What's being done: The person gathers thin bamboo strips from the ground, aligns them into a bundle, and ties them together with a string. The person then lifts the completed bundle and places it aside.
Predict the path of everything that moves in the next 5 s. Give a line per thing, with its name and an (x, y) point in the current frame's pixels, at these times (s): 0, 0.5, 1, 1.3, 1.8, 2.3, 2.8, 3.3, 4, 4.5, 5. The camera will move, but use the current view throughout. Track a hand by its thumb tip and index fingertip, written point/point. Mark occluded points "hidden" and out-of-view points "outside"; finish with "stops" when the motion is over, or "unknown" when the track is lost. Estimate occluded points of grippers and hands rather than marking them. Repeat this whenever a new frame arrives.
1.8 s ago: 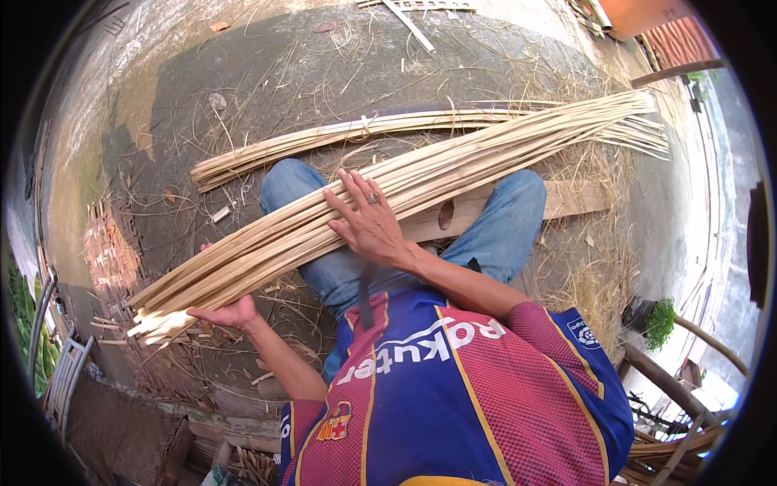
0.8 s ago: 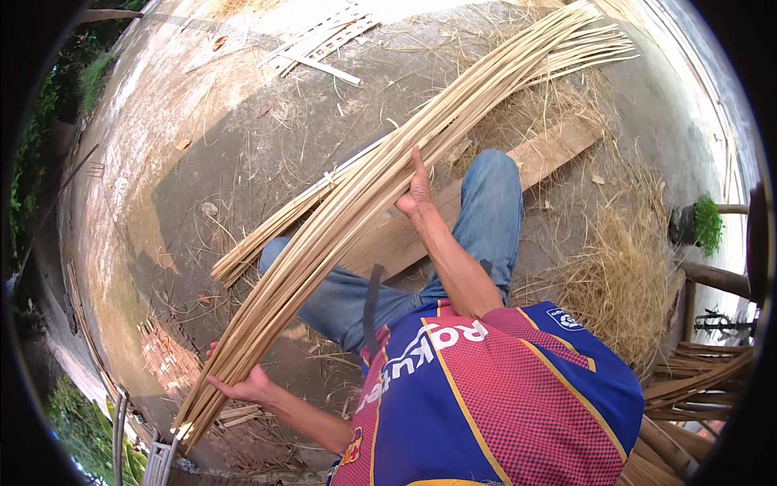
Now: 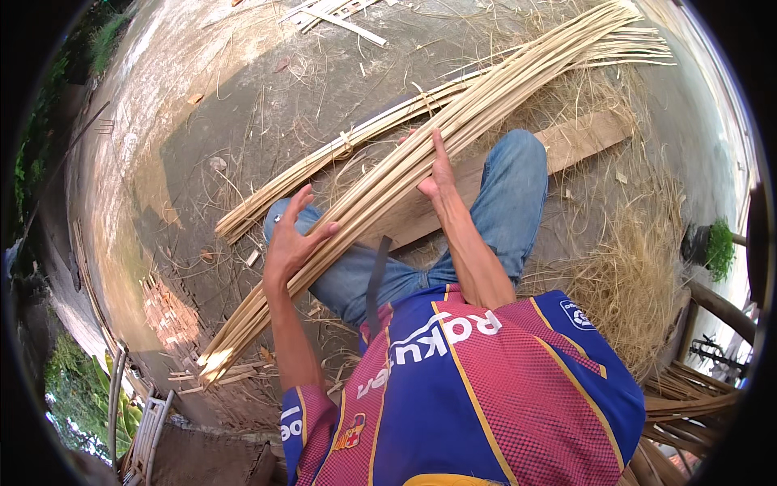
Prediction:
large bundle of bamboo strips: (407, 164) (434, 193) (429, 163) (439, 155) (453, 136) (448, 138) (445, 141) (447, 137) (442, 137) (452, 134) (458, 133)
thin bamboo tying string: hidden hidden hidden hidden hidden hidden hidden hidden (622, 230) (743, 226) (681, 145)
left hand: (334, 230)/(310, 196) (400, 255)/(398, 248) (385, 243)/(380, 240) (377, 240)/(373, 241) (369, 243)/(367, 241) (363, 243)/(361, 245) (363, 241)/(361, 243) (364, 241)/(362, 241) (360, 241)/(357, 241) (367, 235)/(363, 236) (373, 230)/(370, 231)
right hand: (438, 129)/(414, 132) (464, 153)/(439, 160) (448, 141)/(424, 147) (448, 158)/(440, 163) (573, 141)/(575, 141) (641, 199)/(640, 192) (547, 236)/(558, 233) (632, 232)/(621, 226) (622, 224)/(615, 230) (748, 234)/(743, 226) (695, 148)/(681, 141)

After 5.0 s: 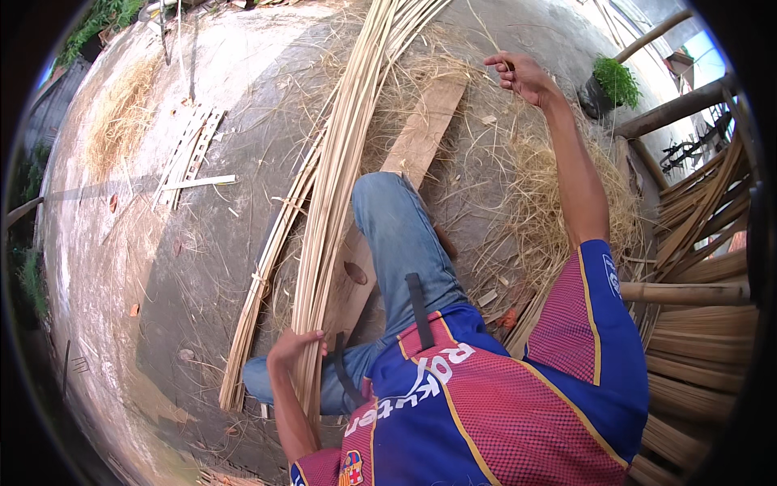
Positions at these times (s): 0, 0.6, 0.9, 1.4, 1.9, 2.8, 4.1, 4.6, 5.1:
large bundle of bamboo strips: (327, 213) (326, 220) (308, 241) (285, 265) (300, 268) (330, 281) (327, 287) stops
thin bamboo tying string: (497, 50) (444, 147) (385, 226) (308, 300) (338, 314) (321, 313) stops
left hand: (322, 334)/(321, 335) (322, 331)/(321, 335) (308, 334)/(306, 335) (293, 330)/(290, 331) (311, 327)/(309, 328) (342, 320)/(330, 308) (320, 309)/(320, 316) stops
right hand: (509, 39)/(494, 48) (448, 150)/(436, 155) (377, 217)/(370, 214) (306, 310)/(301, 309) (357, 314)/(363, 312) (305, 316)/(299, 306) (295, 311)/(305, 304) (311, 314)/(315, 305) (318, 293)/(322, 288)

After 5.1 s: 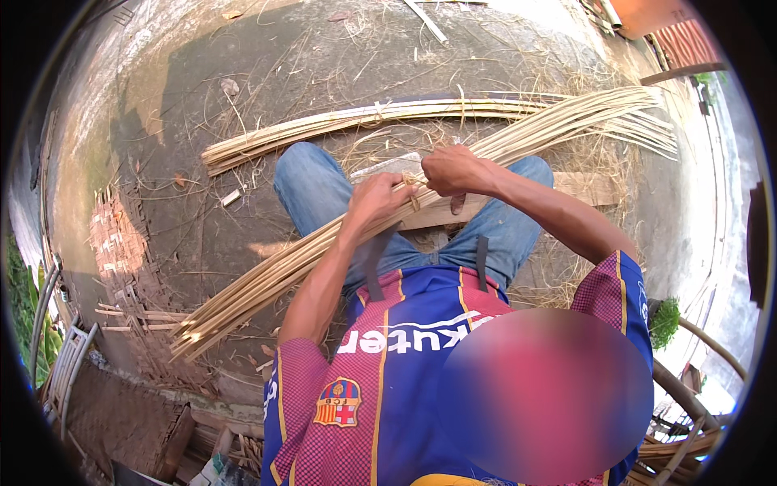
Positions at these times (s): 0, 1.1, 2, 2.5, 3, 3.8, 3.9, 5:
left hand: (415, 189)/(402, 189) (402, 211)/(385, 204) (401, 204)/(395, 194) (396, 199)/(382, 192) (392, 200)/(383, 175) (394, 200)/(401, 171) stops
right hand: (434, 178)/(438, 180) (398, 189)/(408, 184) (432, 191)/(436, 190) (428, 200)/(426, 196) (415, 197)/(414, 193) stops

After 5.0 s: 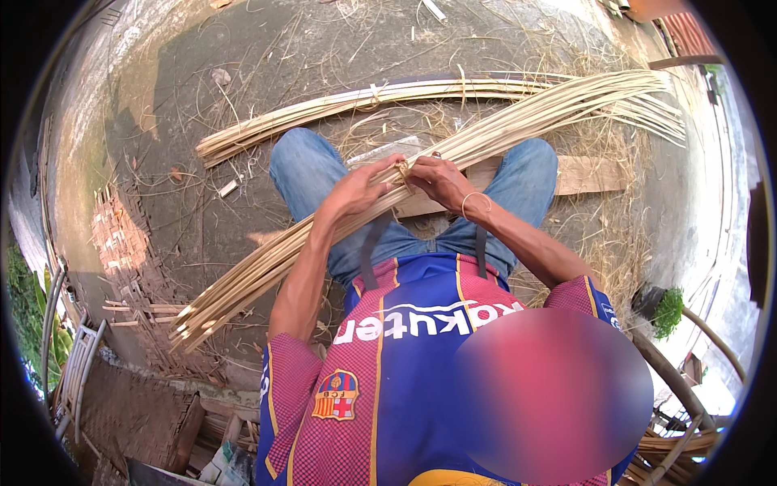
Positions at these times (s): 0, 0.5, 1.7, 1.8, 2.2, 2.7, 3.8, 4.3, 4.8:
large bundle of bamboo strips: (437, 159) (438, 156) (439, 159) (442, 158) (439, 154) (451, 151) (471, 138) (493, 131) (429, 145)
thin bamboo tying string: (403, 171) (404, 170) (400, 174) (400, 173) (400, 172) (394, 172) (393, 173) (322, 212) hidden
left hand: (396, 187)/(403, 157) (403, 181)/(390, 177) (398, 181)/(392, 177) (397, 181)/(391, 177) (395, 182)/(385, 168) (389, 205)/(389, 185) (374, 208)/(383, 146) (295, 255)/(272, 149) (381, 154)/(361, 97)
right hand: (415, 182)/(412, 181) (419, 180)/(420, 179) (476, 169)/(468, 187) (483, 170)/(473, 186) (426, 181)/(423, 170) (411, 182)/(414, 175) (488, 145)/(467, 145) (575, 119)/(547, 91) (400, 148)/(382, 144)

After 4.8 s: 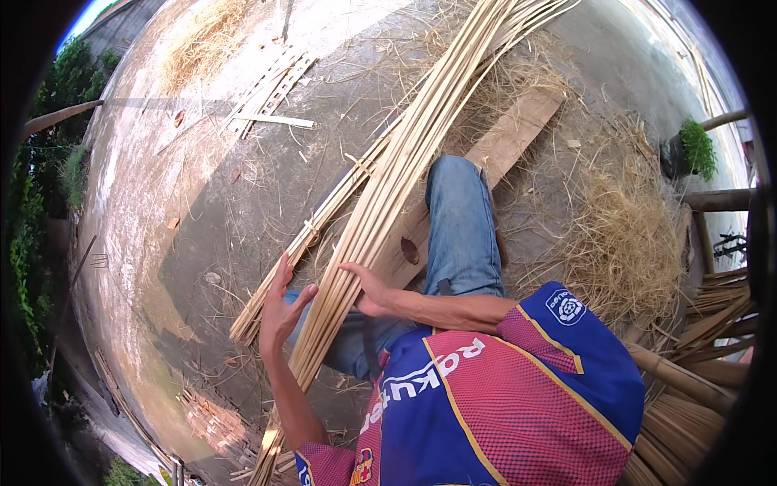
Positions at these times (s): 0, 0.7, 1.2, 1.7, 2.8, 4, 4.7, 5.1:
large bundle of bamboo strips: (361, 243) (377, 230) (371, 237) (349, 280) (353, 281) (400, 289) (374, 293) (428, 246)
left hand: (317, 289)/(283, 256) (385, 263)/(344, 227) (380, 271)/(338, 238) (324, 344)/(287, 318) (301, 334)/(284, 327) (397, 324)/(408, 324) (326, 457)/(345, 406) (339, 443)/(342, 387)
right hand: (341, 264)/(328, 269) (395, 228)/(391, 236) (381, 194)/(367, 197) (335, 296)/(325, 299) (385, 177)/(391, 174) (416, 250)/(399, 262) outside/(335, 43) (454, 59)/(307, 155)

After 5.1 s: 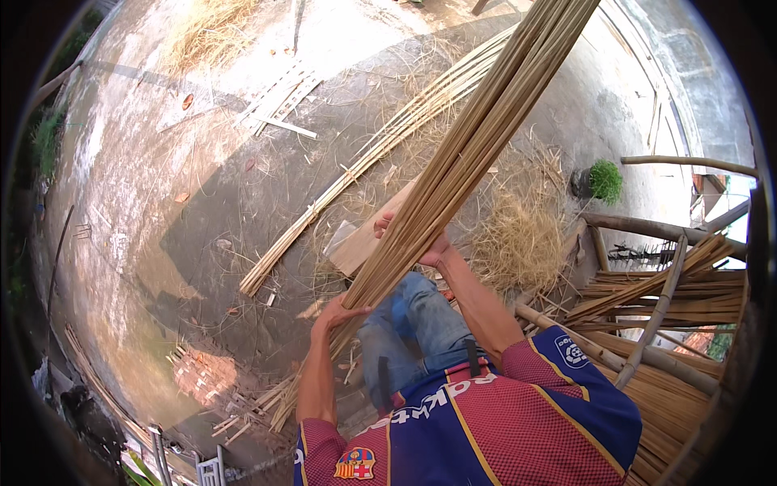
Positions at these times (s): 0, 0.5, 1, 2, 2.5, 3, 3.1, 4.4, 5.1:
large bundle of bamboo strips: (407, 237) (424, 221) (433, 202) (434, 231) (451, 221) (467, 195) (471, 187) (468, 124) (516, 97)
left hand: (369, 312)/(358, 296) (431, 185)/(429, 160) (450, 148)/(450, 144) (454, 242)/(446, 233) (460, 239)/(453, 227) (455, 240)/(445, 227) (458, 238)/(449, 227) (425, 228)/(411, 223) (425, 189)/(409, 183)
right hand: (424, 203)/(382, 213) (427, 204)/(390, 209) (424, 209)/(391, 217) (435, 235)/(421, 234) (464, 224)/(472, 210) (496, 151)/(502, 151) (493, 144)/(499, 146) (527, 106)/(523, 102) (526, 80)/(484, 75)

